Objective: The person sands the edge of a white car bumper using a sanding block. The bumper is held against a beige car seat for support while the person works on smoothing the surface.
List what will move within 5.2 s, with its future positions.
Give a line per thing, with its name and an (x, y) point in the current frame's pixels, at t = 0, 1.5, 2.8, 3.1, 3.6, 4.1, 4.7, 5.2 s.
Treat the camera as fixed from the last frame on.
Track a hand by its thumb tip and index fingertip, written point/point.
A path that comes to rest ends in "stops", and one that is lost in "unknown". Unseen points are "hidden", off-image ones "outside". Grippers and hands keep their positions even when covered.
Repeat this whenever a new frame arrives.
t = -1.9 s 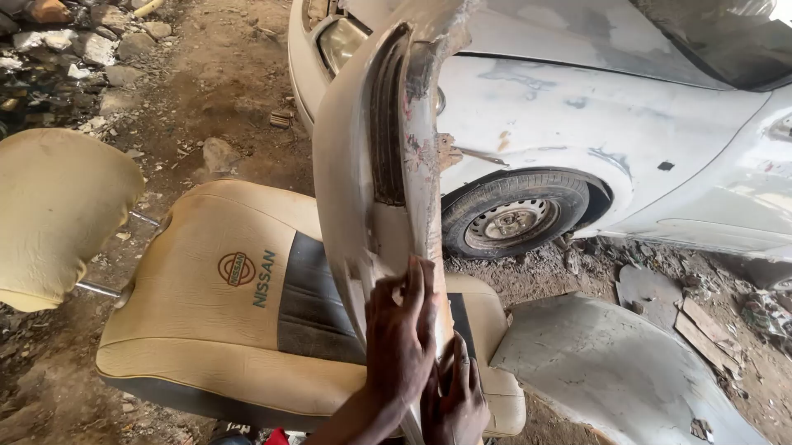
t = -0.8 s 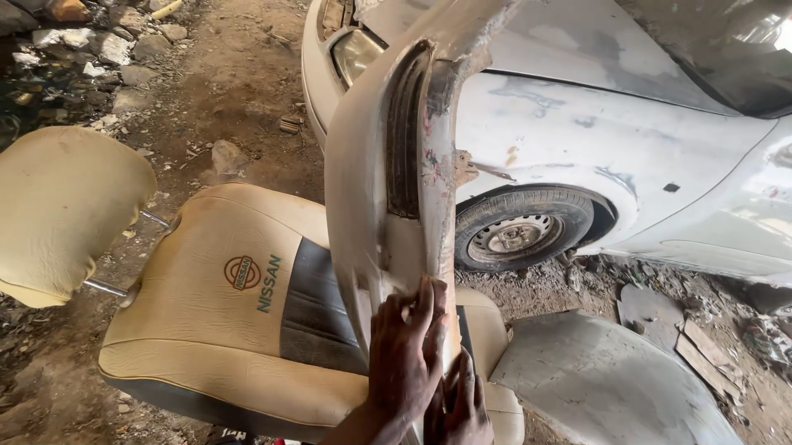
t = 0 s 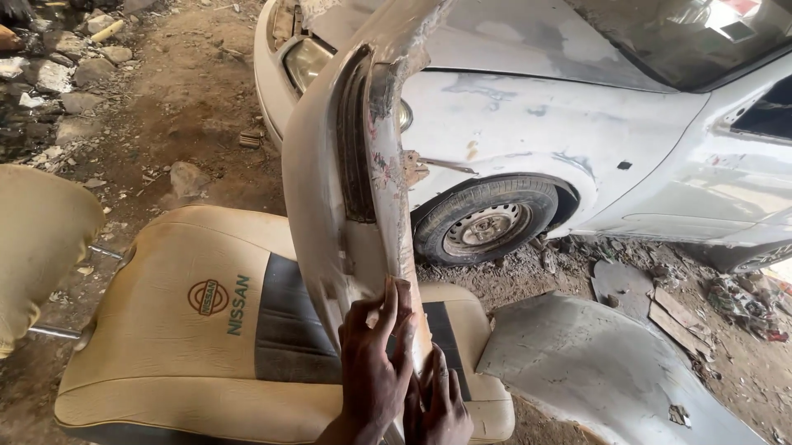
reddish-brown sandpaper block: (401, 293) (393, 250) (391, 248) (401, 261) (398, 252) (394, 252) (408, 275) (408, 275)
left hand: (408, 320)/(393, 280) (409, 276)/(378, 236) (407, 273)/(378, 237) (408, 281)/(386, 246) (414, 277)/(385, 241) (410, 279)/(380, 241) (422, 303)/(395, 264) (420, 304)/(395, 264)
right hand: (412, 369)/(439, 347) (410, 373)/(440, 350) (423, 392)/(435, 398) (427, 392)/(440, 399) (425, 390)/(433, 417) stops

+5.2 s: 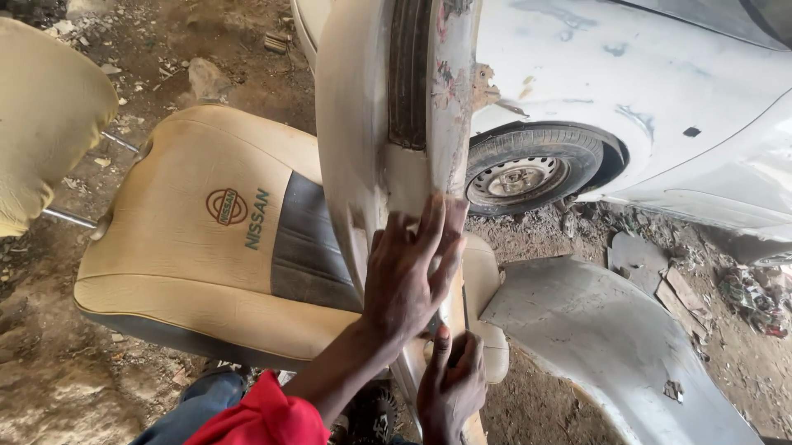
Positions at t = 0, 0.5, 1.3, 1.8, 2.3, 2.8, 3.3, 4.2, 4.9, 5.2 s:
reddish-brown sandpaper block: (453, 210) (447, 218) (449, 206) (447, 232) (452, 244) (446, 235) (444, 237) (450, 244) (443, 228) (441, 225)
left hand: (460, 244)/(441, 195) (450, 252)/(436, 203) (451, 232)/(434, 182) (446, 262)/(434, 215) (455, 273)/(442, 225) (450, 263)/(435, 220) (446, 264)/(431, 217) (451, 274)/(437, 225) (448, 259)/(429, 207) (442, 257)/(427, 206)

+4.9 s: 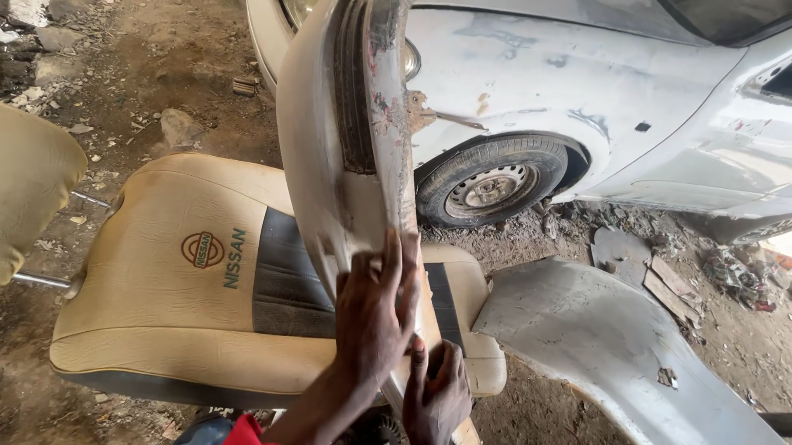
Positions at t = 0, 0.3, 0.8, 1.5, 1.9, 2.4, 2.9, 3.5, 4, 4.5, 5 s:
reddish-brown sandpaper block: (407, 246) (405, 243) (395, 225) (412, 255) (412, 265) (411, 264) (390, 249) (389, 235) (404, 245) (409, 234) (396, 224)
left hand: (416, 275)/(391, 228) (411, 273)/(389, 227) (403, 254)/(384, 210) (416, 278)/(400, 236) (410, 313)/(397, 251) (424, 293)/(397, 247) (404, 274)/(383, 234) (398, 258)/(384, 220) (410, 275)/(392, 233) (418, 259)/(397, 220) (404, 253)/(390, 211)

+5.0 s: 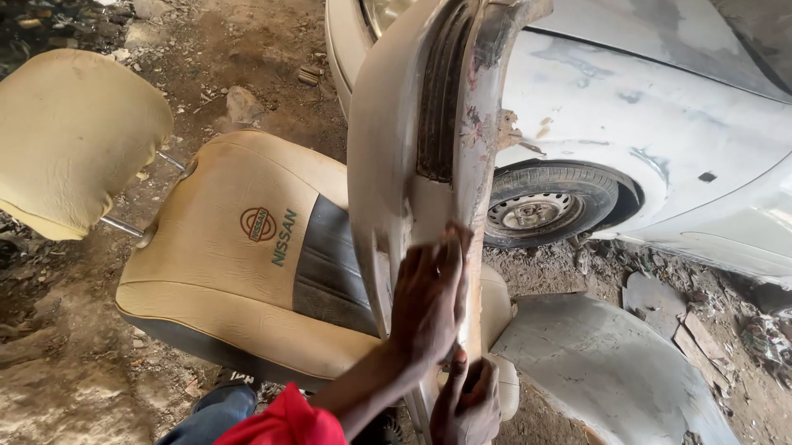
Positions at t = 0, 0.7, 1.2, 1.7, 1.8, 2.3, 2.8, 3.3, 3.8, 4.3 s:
reddish-brown sandpaper block: (459, 237) (460, 245) (423, 229) (449, 233) (452, 237) (454, 240) (453, 219) (453, 224) (454, 235) (457, 230)
left hand: (461, 267)/(455, 224) (459, 252)/(432, 221) (425, 236)/(417, 225) (454, 257)/(447, 231) (463, 265)/(447, 230) (466, 269)/(453, 233) (458, 252)/(447, 209) (450, 263)/(443, 220) (446, 274)/(454, 236) (449, 264)/(454, 229)

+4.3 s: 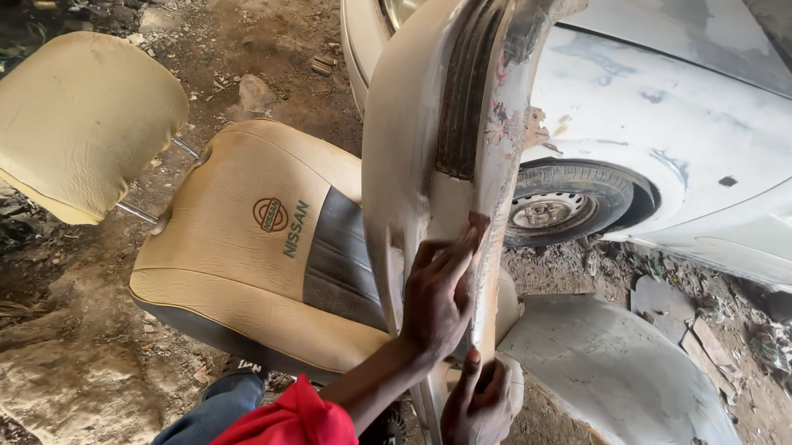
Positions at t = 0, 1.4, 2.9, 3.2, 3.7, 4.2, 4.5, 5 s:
reddish-brown sandpaper block: (478, 227) (472, 222) (466, 194) (473, 240) (471, 230) (469, 228) (475, 254) (477, 248)
left hand: (467, 263)/(474, 227) (465, 261)/(467, 222) (468, 227)/(469, 189) (466, 277)/(474, 239) (465, 263)/(470, 224) (464, 260)/(466, 228) (469, 287)/(477, 249) (471, 283)/(475, 245)

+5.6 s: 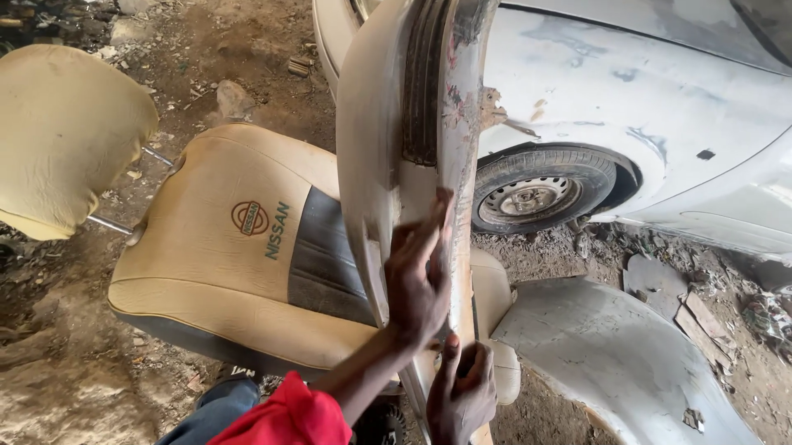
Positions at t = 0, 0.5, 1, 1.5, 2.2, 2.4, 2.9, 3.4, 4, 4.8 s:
reddish-brown sandpaper block: (444, 203) (453, 202) (463, 209) (464, 210) (462, 182) (462, 225) (457, 207) (447, 211) (450, 234) (440, 188)
left hand: (446, 234)/(444, 199) (443, 243)/(449, 198) (446, 244)/(453, 205) (444, 247)/(455, 208) (440, 242)/(456, 185) (443, 265)/(455, 226) (437, 251)/(452, 213) (423, 265)/(442, 216) (426, 280)/(451, 236) (419, 244)/(439, 191)

